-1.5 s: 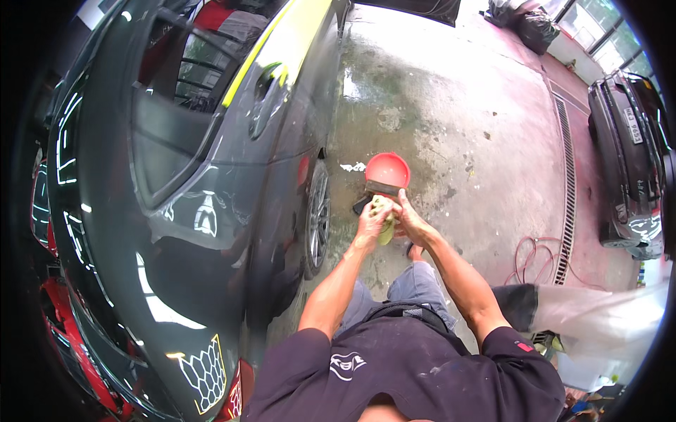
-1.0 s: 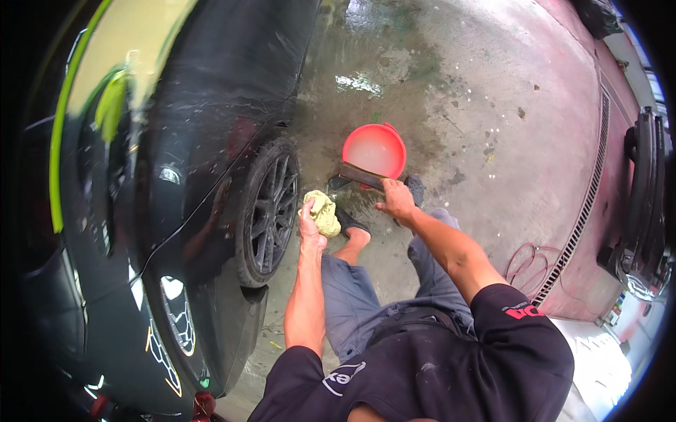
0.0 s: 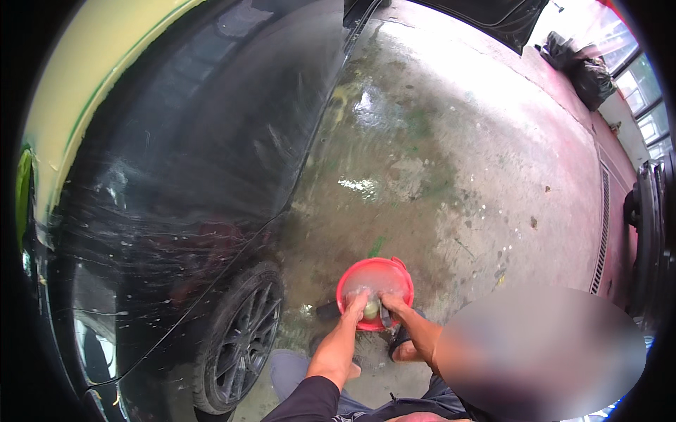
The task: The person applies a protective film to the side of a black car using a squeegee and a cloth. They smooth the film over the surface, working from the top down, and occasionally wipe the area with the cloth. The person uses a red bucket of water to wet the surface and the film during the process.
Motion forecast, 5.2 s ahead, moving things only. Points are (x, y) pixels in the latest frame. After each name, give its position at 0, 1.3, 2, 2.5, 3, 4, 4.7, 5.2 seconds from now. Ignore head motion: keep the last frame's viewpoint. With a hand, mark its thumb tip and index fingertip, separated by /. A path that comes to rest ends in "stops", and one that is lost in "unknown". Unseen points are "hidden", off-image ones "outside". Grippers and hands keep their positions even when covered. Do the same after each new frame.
pale yellow cloth: (370, 309) outside outside outside outside outside outside outside
long dark sanding block (squeegee): (384, 313) outside outside outside outside outside outside outside
left hand: (372, 290)/(366, 290) (97, 21)/outside (107, 17)/outside (101, 21)/outside (97, 18)/outside (106, 17)/outside (110, 11)/outside (101, 18)/outside
right hand: (378, 294)/(381, 295) outside outside outside outside outside outside outside

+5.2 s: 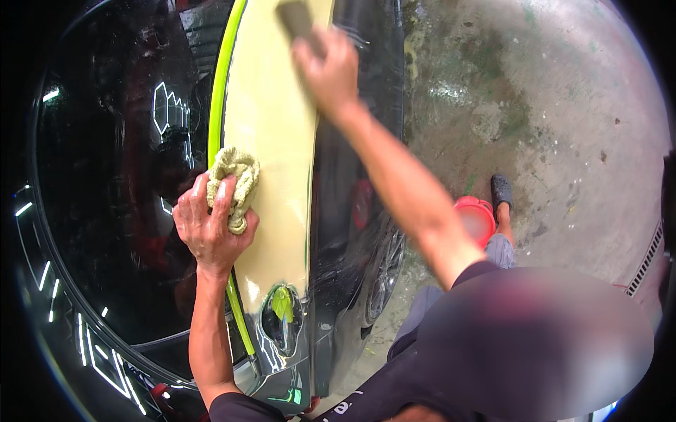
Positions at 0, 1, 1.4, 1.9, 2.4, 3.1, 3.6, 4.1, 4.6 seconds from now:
long dark sanding block (squeegee): (305, 40) (327, 24) (329, 24) (311, 57) (292, 111) (322, 29) (301, 103) (310, 61) (319, 52)
right hand: (296, 50)/(314, 31) (324, 0)/outside outside (301, 45)/(320, 27) (281, 120)/(301, 95) outside (289, 91)/(320, 49) (302, 43)/(335, 14) (309, 37)/(337, 9)

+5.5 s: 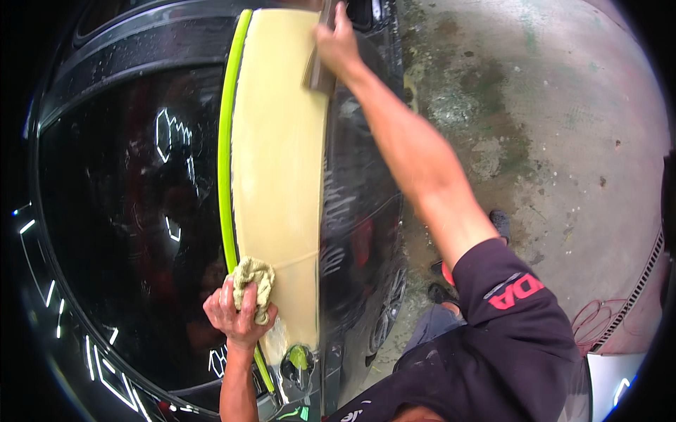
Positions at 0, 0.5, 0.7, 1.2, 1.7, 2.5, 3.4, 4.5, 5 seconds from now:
pale yellow cloth: (255, 285) (254, 274) (253, 281) (252, 278) (252, 277) (252, 277) (255, 273) (254, 271) (250, 281)
long dark sanding block (squeegee): (324, 47) (306, 98) (316, 216) (310, 178) (299, 128) (308, 149) (327, 118) (326, 128) (308, 192)
left hand: (263, 299)/(251, 284) (257, 291)/(249, 272) (255, 296)/(248, 279) (255, 293)/(246, 275) (252, 293)/(247, 275) (256, 291)/(249, 273) (255, 288)/(249, 269) (256, 288)/(250, 267) (254, 297)/(247, 278)
right hand: (316, 24)/(339, 3) (306, 52)/(344, 35) (302, 199)/(333, 163) (300, 157)/(332, 123) (301, 92)/(335, 65) (303, 123)/(341, 95) (315, 97)/(345, 64) (314, 113)/(339, 77) (293, 178)/(319, 135)

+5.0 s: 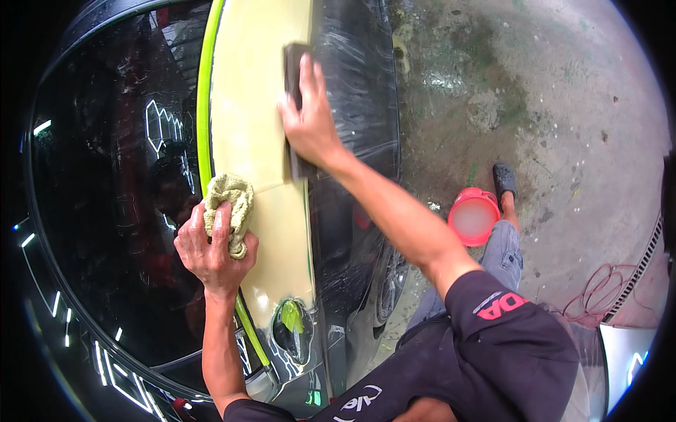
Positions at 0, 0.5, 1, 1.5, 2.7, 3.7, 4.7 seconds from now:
pale yellow cloth: (230, 209) (229, 205) (233, 201) (236, 200) (237, 209) (241, 202) (238, 222)
long dark sanding block (squeegee): (299, 111) (301, 69) (295, 37) (300, 52) (307, 3) outside (305, 2)
left hand: (236, 232)/(226, 202) (234, 227)/(224, 197) (239, 223)/(228, 192) (241, 223)/(231, 193) (245, 230)/(231, 203) (250, 226)/(236, 198) (243, 242)/(232, 217)
right hand: (282, 94)/(310, 53) (302, 35)/(339, 18) (304, 3)/outside (296, 23)/(330, 2) outside outside outside

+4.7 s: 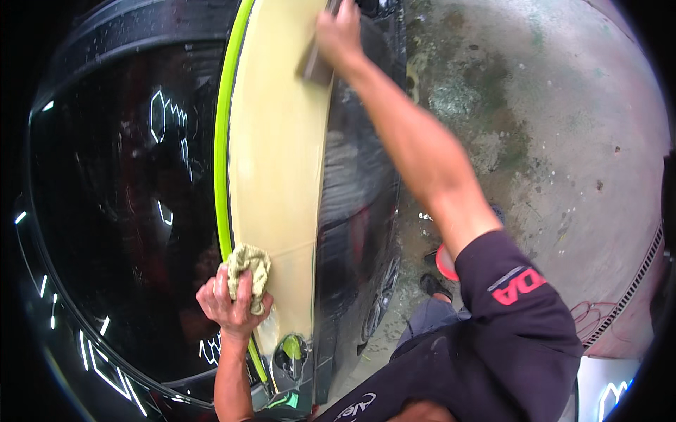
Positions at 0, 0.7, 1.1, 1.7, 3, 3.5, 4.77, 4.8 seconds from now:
pale yellow cloth: (249, 274) (250, 260) (250, 259) (247, 262) (249, 258) (249, 257) (294, 117) (294, 100)
long dark sanding block (squeegee): (323, 44) (313, 196) (318, 191) (307, 126) (301, 93) (306, 100) (550, 200) (554, 201)
left hand: (253, 290)/(245, 273) (251, 277)/(244, 257) (249, 275)/(244, 256) (247, 277)/(242, 257) (250, 274)/(245, 254) (252, 275)/(246, 255) (307, 120)/(312, 107) (310, 101)/(315, 88)
right hand: (323, 13)/outside (302, 180)/(333, 139) (311, 175)/(341, 137) (307, 92)/(344, 63) (307, 56)/(352, 32) (307, 67)/(347, 39) (554, 186)/(566, 179) (560, 188)/(571, 182)

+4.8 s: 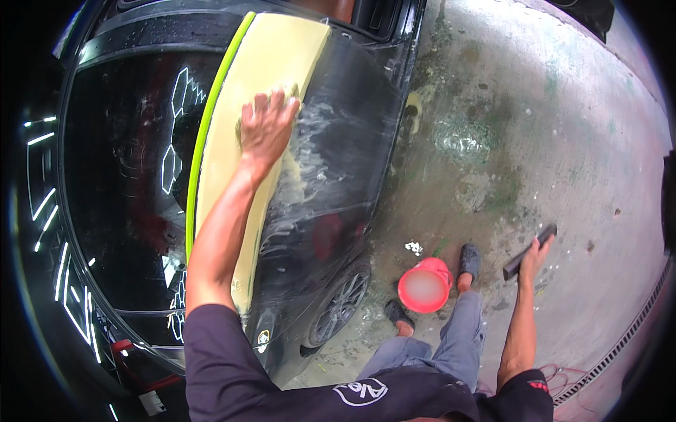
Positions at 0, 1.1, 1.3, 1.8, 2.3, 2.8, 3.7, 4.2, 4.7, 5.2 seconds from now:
pale yellow cloth: (270, 110) (252, 265) (269, 283) (372, 331) (357, 339) (363, 340) (376, 339) (370, 363) (348, 380) (350, 375)
long dark sanding block (squeegee): (529, 251) (480, 243) (455, 273) (386, 322) (379, 323) (355, 342) (372, 323) (364, 348) (343, 368) (345, 359)
left hand: (284, 113)/(289, 102) (266, 279)/(264, 271) (287, 294)/(283, 287) (363, 321)/(370, 314) (346, 331)/(357, 325) (356, 356)/(364, 340) (371, 324)/(379, 326) (365, 347)/(373, 345) (343, 369)/(350, 366) (343, 359)/(350, 358)
right hand: (537, 239)/(552, 234) (478, 227)/(493, 214) (449, 257)/(465, 238) (374, 316)/(382, 298) (365, 323)/(378, 302) (348, 345)/(350, 328) (259, 77)/(306, 56) (255, 93)/(305, 72) (222, 255)/(259, 225) (212, 187)/(254, 150)

